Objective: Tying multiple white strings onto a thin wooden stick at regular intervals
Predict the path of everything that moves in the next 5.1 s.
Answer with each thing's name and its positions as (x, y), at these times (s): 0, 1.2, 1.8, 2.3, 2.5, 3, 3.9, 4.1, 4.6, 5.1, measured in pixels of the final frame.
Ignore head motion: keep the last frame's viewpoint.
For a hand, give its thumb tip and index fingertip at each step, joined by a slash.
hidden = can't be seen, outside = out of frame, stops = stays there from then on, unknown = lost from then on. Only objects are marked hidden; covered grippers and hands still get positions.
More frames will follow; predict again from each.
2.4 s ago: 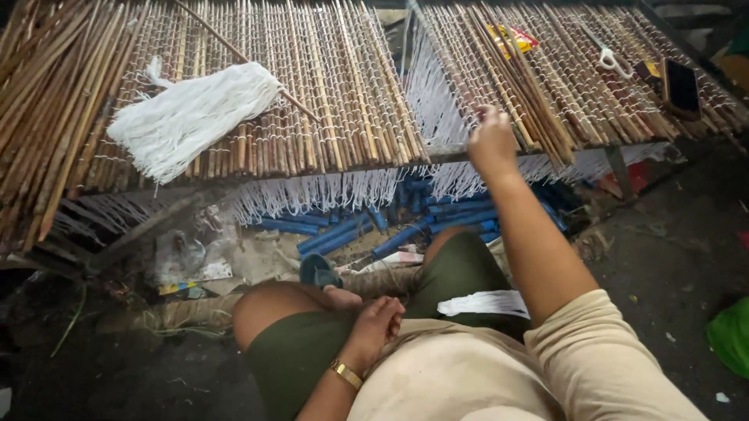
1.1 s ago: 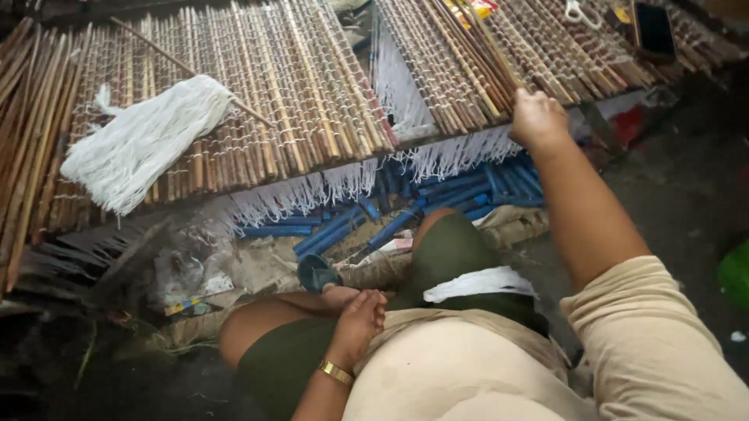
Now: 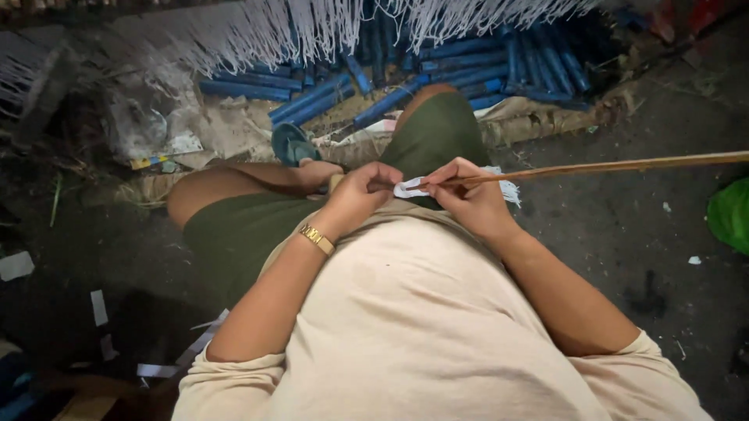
thin wooden stick: (620, 165) (298, 123) (345, 142) (285, 105) (279, 100) (290, 93) (287, 90) (275, 109) (286, 103) (281, 95)
small bundle of white strings: (456, 186) (155, 156) (401, 179) (402, 125) (416, 128) (413, 133) (411, 135) (406, 144) (404, 143) (397, 137)
left hand: (390, 195)/(398, 177) (94, 137)/(112, 130) (309, 138)/(322, 128) (353, 132)/(363, 125) (363, 142)/(351, 132) (338, 137)/(321, 110) (334, 131)/(320, 121) (371, 145)/(374, 138) (318, 120)/(336, 128) (285, 123)/(303, 115)
right hand: (426, 191)/(428, 183) (618, 112)/(633, 125) (376, 167)/(369, 143) (407, 120)/(395, 102) (420, 117)/(395, 115) (408, 114)/(417, 126) (397, 112)/(420, 128) (378, 136)/(408, 134) (384, 124)/(418, 134) (394, 116)/(412, 128)

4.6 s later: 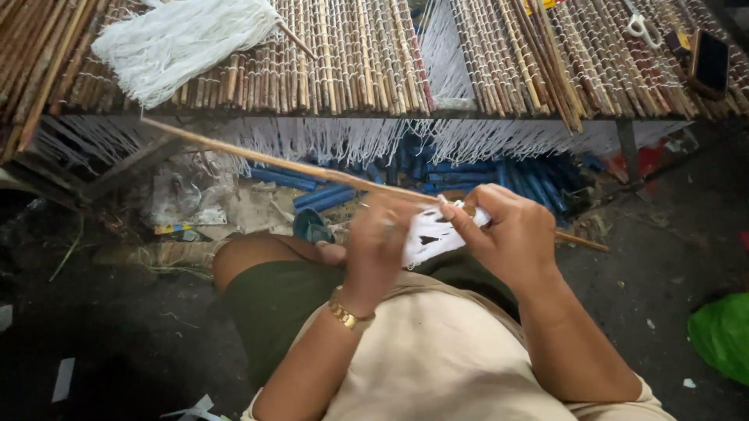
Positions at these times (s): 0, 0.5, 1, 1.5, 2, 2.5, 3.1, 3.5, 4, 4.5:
thin wooden stick: (377, 187) (374, 181) (366, 189) (361, 187) (405, 197) (390, 185) (426, 167) (523, 65) (489, 161) (471, 170)
small bundle of white strings: (435, 232) (430, 226) (442, 223) (448, 222) (439, 226) (430, 227) (462, 218) (551, 180) (488, 221) (489, 229)
left hand: (408, 200)/(414, 208) (384, 199)/(391, 196) (446, 229)/(422, 237) (437, 225)/(428, 234) (370, 199)/(380, 199) (336, 179)/(353, 200) (282, 176)/(292, 170) (299, 203)/(314, 212) (403, 173)/(403, 135) (354, 175)/(337, 133)
right hand: (449, 209)/(472, 218) (458, 204)/(467, 214) (455, 205)/(457, 213) (453, 209)/(460, 213) (478, 205)/(470, 207) (457, 206)/(456, 199) (505, 186)/(507, 180) (610, 116)/(610, 119) (540, 176)/(546, 172) (520, 188)/(521, 183)

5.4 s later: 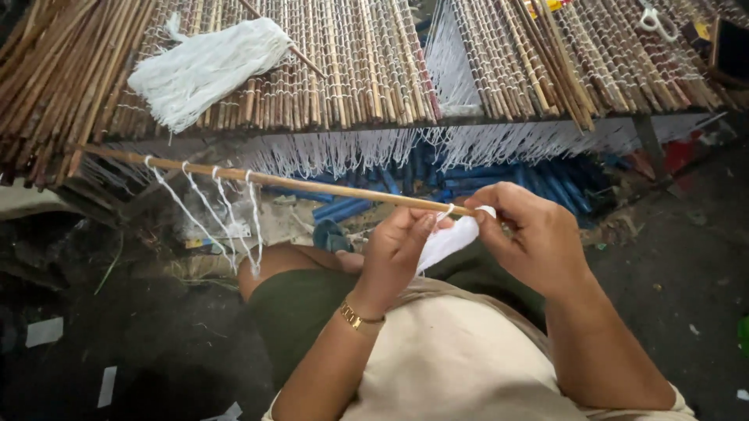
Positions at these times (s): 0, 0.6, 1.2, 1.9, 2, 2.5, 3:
thin wooden stick: (339, 191) (344, 185) (335, 184) (327, 182) (333, 179) (322, 177) (328, 178)
left hand: (434, 214)/(444, 217) (421, 216)/(426, 199) (379, 201)/(398, 191) (443, 219)/(445, 220) (422, 210)/(438, 213) (448, 225)/(450, 222) (426, 211)/(439, 220)

